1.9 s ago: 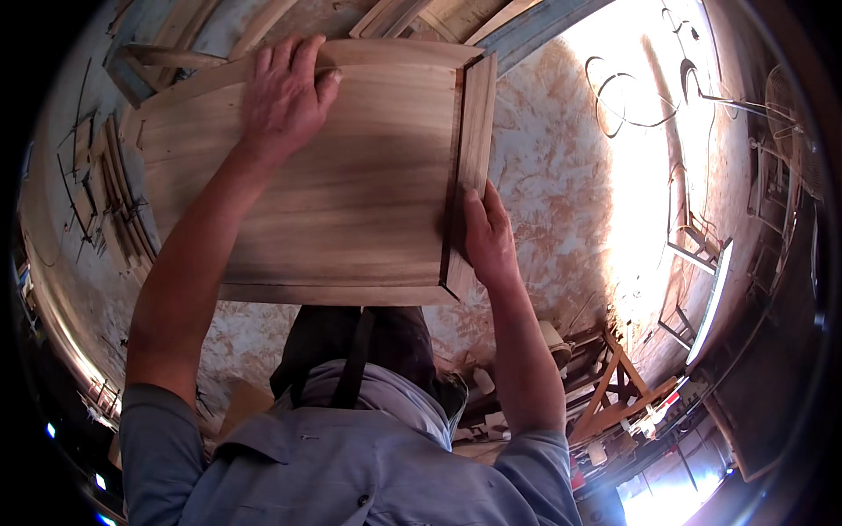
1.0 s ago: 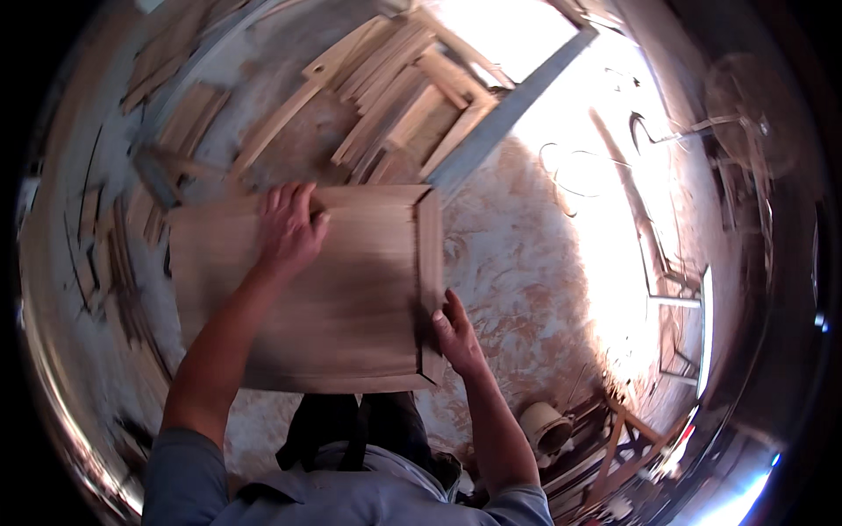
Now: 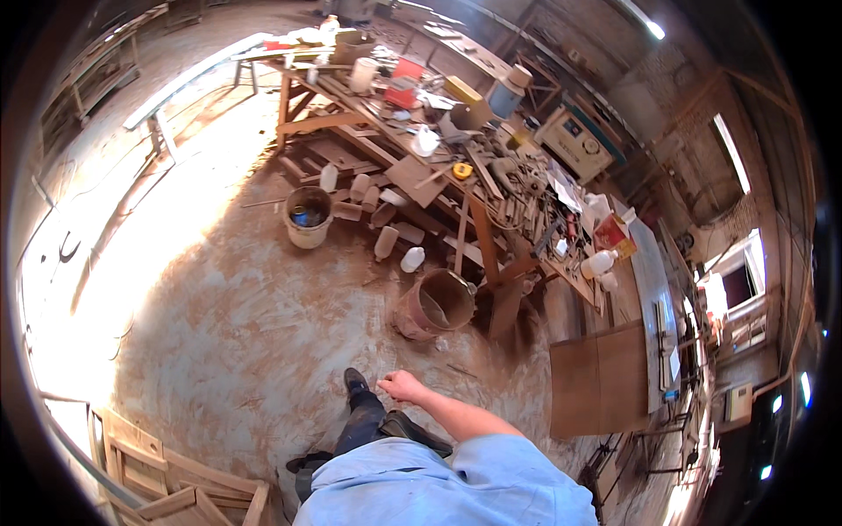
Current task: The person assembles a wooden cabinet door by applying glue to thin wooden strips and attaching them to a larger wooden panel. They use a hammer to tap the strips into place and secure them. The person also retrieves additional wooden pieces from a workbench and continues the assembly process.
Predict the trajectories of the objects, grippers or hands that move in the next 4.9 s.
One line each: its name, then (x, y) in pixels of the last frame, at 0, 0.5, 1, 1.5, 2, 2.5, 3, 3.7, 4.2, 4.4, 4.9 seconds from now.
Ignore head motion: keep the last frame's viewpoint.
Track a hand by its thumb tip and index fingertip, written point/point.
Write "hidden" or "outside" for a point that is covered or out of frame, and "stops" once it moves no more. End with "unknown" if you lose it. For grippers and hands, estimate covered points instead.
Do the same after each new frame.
black-handled claw hammer: (547, 234) (547, 234) (534, 236) (502, 259) (452, 293) (381, 293) (199, 440) (202, 441) (194, 440) (198, 445) (184, 456)
wooden cabinet door panel: (184, 513) (184, 513) (184, 513) (184, 513) (184, 513) (184, 513) outside outside stops
left hand: outside (162, 415)/(143, 414) (250, 436)/(226, 430) (285, 455)/(260, 461) (266, 518)/outside outside outside stops
right hand: (378, 382)/(384, 388) (499, 283)/(499, 288) (532, 248)/(530, 254) (496, 238)/(490, 243) (428, 255)/(426, 263) (365, 259)/(370, 272) (197, 423)/(210, 430) (193, 431)/(210, 438) (190, 434)/(206, 440) (192, 440)/(209, 443) (175, 443)/(193, 447)

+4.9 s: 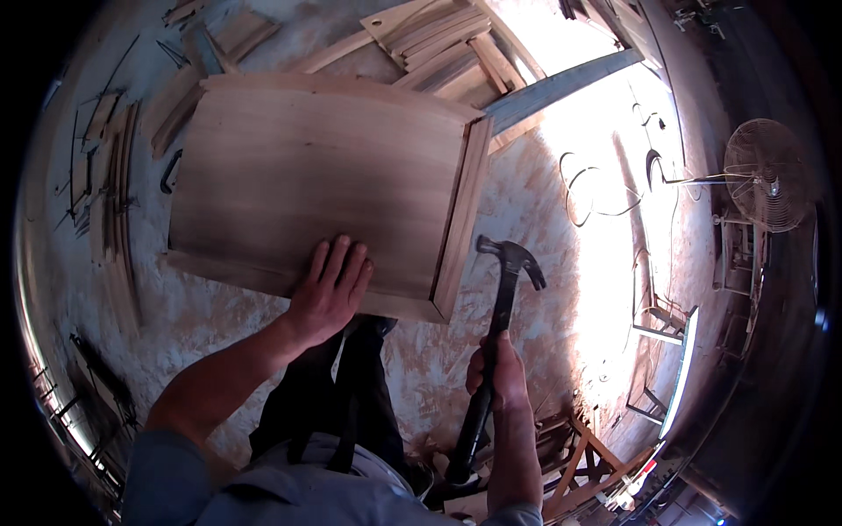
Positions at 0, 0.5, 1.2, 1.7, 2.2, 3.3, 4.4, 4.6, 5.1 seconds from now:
black-handled claw hammer: (492, 350) (491, 332) (497, 327) (500, 320) (494, 308) (464, 390) (471, 380) (473, 386) (474, 397)
left hand: (355, 295)/(364, 265) (358, 297)/(368, 270) (336, 288)/(345, 241) (229, 127)/(192, 113) (229, 133)/(194, 119) (346, 302)/(356, 279) (356, 305)/(364, 283) stops
right hand: (505, 331)/(483, 345) (502, 312)/(482, 329) (513, 302)/(490, 316) (513, 301)/(490, 313) (504, 282)/(484, 297) (474, 376)/(454, 386) (481, 371)/(458, 384) (486, 372)/(462, 386) (482, 384)/(459, 396)

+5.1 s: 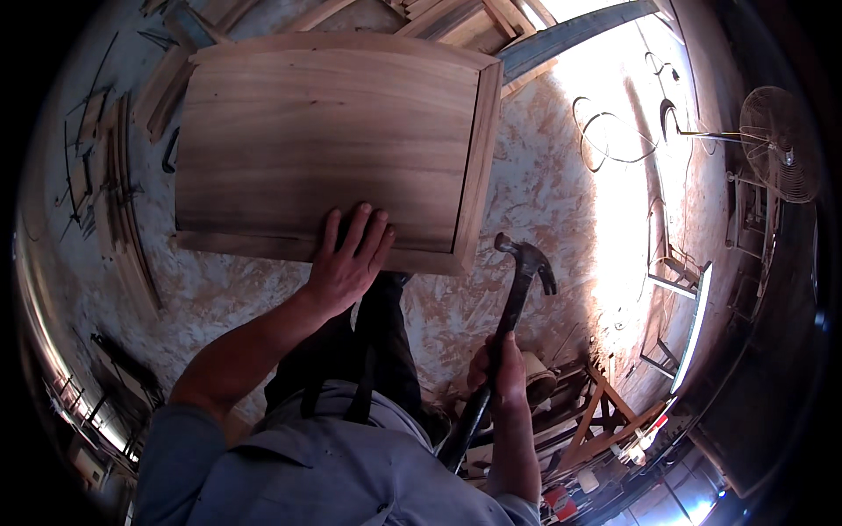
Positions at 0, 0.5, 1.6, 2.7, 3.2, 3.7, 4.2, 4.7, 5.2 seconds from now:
black-handled claw hammer: (499, 347) (495, 343) (496, 346) (542, 355) (455, 417) (407, 439) (394, 442) (352, 476) (366, 521)
wooden cabinet door panel: (331, 151) (329, 147) (332, 146) (299, 138) (333, 144) stops
left hand: (376, 256)/(386, 233) (381, 256)/(390, 230) (383, 254)/(390, 228) (362, 266)/(360, 212) (343, 272)/(351, 231) (322, 259)/(341, 235) (293, 286)/(302, 261) (349, 270)/(353, 261) (395, 340)/(404, 325)
right hand: (507, 334)/(484, 346) (506, 332)/(485, 346) (506, 331)/(486, 344) (545, 337)/(536, 356) (462, 399)/(452, 411) (409, 430)/(402, 437) (382, 445)/(377, 452) (350, 476)/(340, 471) (371, 521)/(366, 517)

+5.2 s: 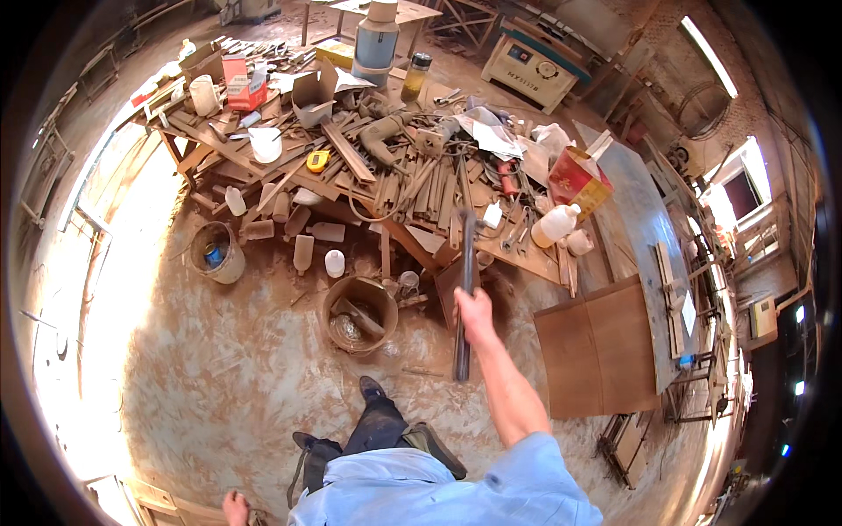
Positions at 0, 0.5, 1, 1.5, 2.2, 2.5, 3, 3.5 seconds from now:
black-handled claw hammer: (466, 292) (469, 222) hidden hidden hidden hidden hidden hidden
left hand: (240, 493)/(236, 486) (330, 524)/(322, 523) (391, 506)/(380, 505) (527, 508)/(528, 506) (529, 447)/(527, 440) (573, 470)/(573, 466) (599, 416)/(595, 410) (618, 473)/(615, 468)
right hand: (456, 289)/(458, 299) (460, 226)/(460, 235) (352, 322)/(356, 314) (309, 421)/(312, 414) outside outside outside outside

